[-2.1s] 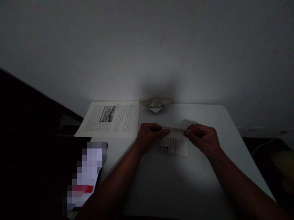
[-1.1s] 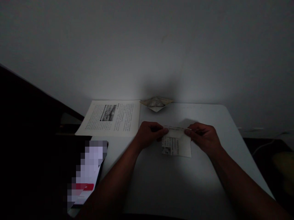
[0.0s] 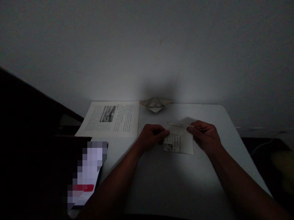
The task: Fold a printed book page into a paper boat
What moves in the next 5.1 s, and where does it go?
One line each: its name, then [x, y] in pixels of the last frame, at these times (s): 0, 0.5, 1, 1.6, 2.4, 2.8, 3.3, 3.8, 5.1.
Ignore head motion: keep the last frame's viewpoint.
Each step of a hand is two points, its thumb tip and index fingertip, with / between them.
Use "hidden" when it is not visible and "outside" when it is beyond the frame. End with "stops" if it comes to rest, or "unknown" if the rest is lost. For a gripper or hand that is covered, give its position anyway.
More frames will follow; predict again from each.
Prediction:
folded printed book page: [179, 139] [178, 138] [176, 138] [180, 134] [180, 134] [178, 143] [164, 123] [165, 124] [171, 153]
left hand: [170, 132]/[166, 138] [177, 141]/[173, 146] [179, 139]/[175, 138] [178, 141]/[175, 142] [169, 133]/[169, 118] [176, 141]/[179, 137] [175, 131]/[172, 126] [175, 132]/[173, 128] [172, 130]/[172, 139]
right hand: [188, 129]/[189, 129] [186, 130]/[188, 130] [183, 128]/[185, 130] [189, 127]/[189, 127] [189, 127]/[190, 129] [181, 131]/[181, 135] [179, 134]/[179, 132] [180, 131]/[180, 133] [181, 144]/[186, 145]

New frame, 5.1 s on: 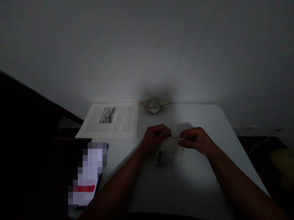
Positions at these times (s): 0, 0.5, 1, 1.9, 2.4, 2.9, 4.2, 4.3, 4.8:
folded printed book page: [170, 152] [169, 153] [172, 145] [172, 139] [171, 139] [171, 141] [168, 148] [165, 151] [169, 150]
left hand: [170, 130]/[170, 139] [166, 127]/[171, 139] [172, 139]/[164, 129] [167, 130]/[164, 128] [167, 129]/[162, 131] [166, 128]/[161, 129] [173, 138]/[172, 136] [173, 140]/[174, 139] [168, 137]/[167, 139]
right hand: [179, 144]/[184, 144] [175, 145]/[182, 146] [181, 138]/[187, 141] [183, 134]/[187, 137] [182, 134]/[187, 138] [181, 134]/[186, 137] [177, 141]/[184, 143] [174, 144]/[182, 146] [177, 141]/[185, 145]

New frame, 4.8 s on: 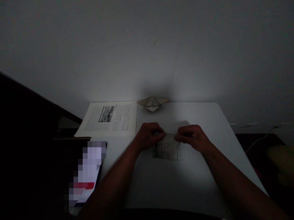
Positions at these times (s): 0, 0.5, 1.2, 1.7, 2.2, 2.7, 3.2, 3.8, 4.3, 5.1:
folded printed book page: [167, 147] [172, 141] [170, 141] [169, 141] [170, 142] stops
left hand: [165, 134]/[165, 136] [163, 126]/[160, 129] [162, 128]/[163, 126] [161, 128]/[160, 127] [170, 131]/[168, 130] [163, 132]/[161, 131] [159, 136]/[158, 135] [160, 143]/[158, 135] [161, 154]/[158, 135] [166, 143]/[163, 141]
right hand: [175, 138]/[182, 142] [183, 133]/[189, 138] [178, 133]/[184, 137] [175, 133]/[179, 137] [174, 132]/[175, 134] stops

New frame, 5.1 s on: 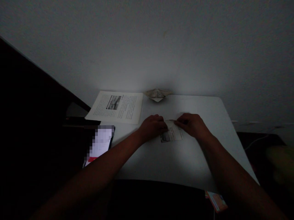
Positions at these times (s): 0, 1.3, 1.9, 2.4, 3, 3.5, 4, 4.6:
left hand: [167, 130]/[165, 129] [160, 124]/[159, 125] [160, 129]/[158, 124] [166, 133]/[167, 128] [172, 136]/[171, 128] [172, 124]/[170, 125] [168, 124]/[167, 125] [168, 122]/[168, 121]
right hand: [175, 122]/[177, 123] [176, 123]/[177, 124] [175, 123]/[177, 124] [175, 123]/[177, 125] [175, 127]/[177, 130] [176, 127]/[177, 130] [178, 125]/[180, 129] [179, 124]/[181, 127]

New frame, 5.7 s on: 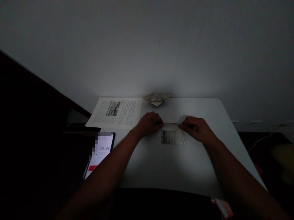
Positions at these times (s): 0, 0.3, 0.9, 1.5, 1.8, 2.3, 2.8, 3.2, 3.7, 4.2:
folded printed book page: [173, 134] [171, 134] [172, 133] [172, 134] [173, 134] [172, 134] [175, 129] [171, 120] [170, 126] [169, 132]
left hand: [163, 125]/[162, 125] [161, 124]/[161, 123] [160, 123]/[162, 121] [163, 130]/[163, 124] [163, 135]/[163, 124] [165, 150]/[165, 125] [167, 131]/[174, 126] [168, 122]/[169, 119] [172, 126]/[170, 121] [175, 129]/[173, 125]
right hand: [180, 127]/[182, 129] [179, 127]/[181, 129] [180, 127]/[182, 129] [180, 127]/[182, 129] [179, 127]/[182, 129] [180, 126]/[182, 129] [184, 122]/[190, 124] [185, 120]/[183, 112] [179, 122]/[181, 121] [177, 126]/[179, 126]

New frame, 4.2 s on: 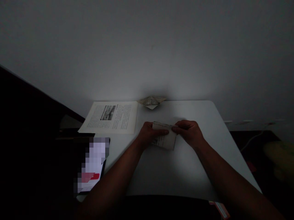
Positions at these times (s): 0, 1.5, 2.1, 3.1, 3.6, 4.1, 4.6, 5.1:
folded printed book page: [164, 136] [165, 145] [168, 143] [169, 138] [170, 137] [171, 137] [171, 136] [171, 134]
left hand: [170, 133]/[168, 129] [161, 136]/[158, 136] [157, 134]/[156, 135] [159, 130]/[158, 129] [160, 129]/[158, 129] [159, 128]/[159, 128] stops
right hand: [172, 129]/[174, 129] [168, 134]/[170, 134] [172, 134]/[172, 134] [173, 129]/[174, 129] [173, 128]/[175, 129] [175, 127]/[176, 128] stops

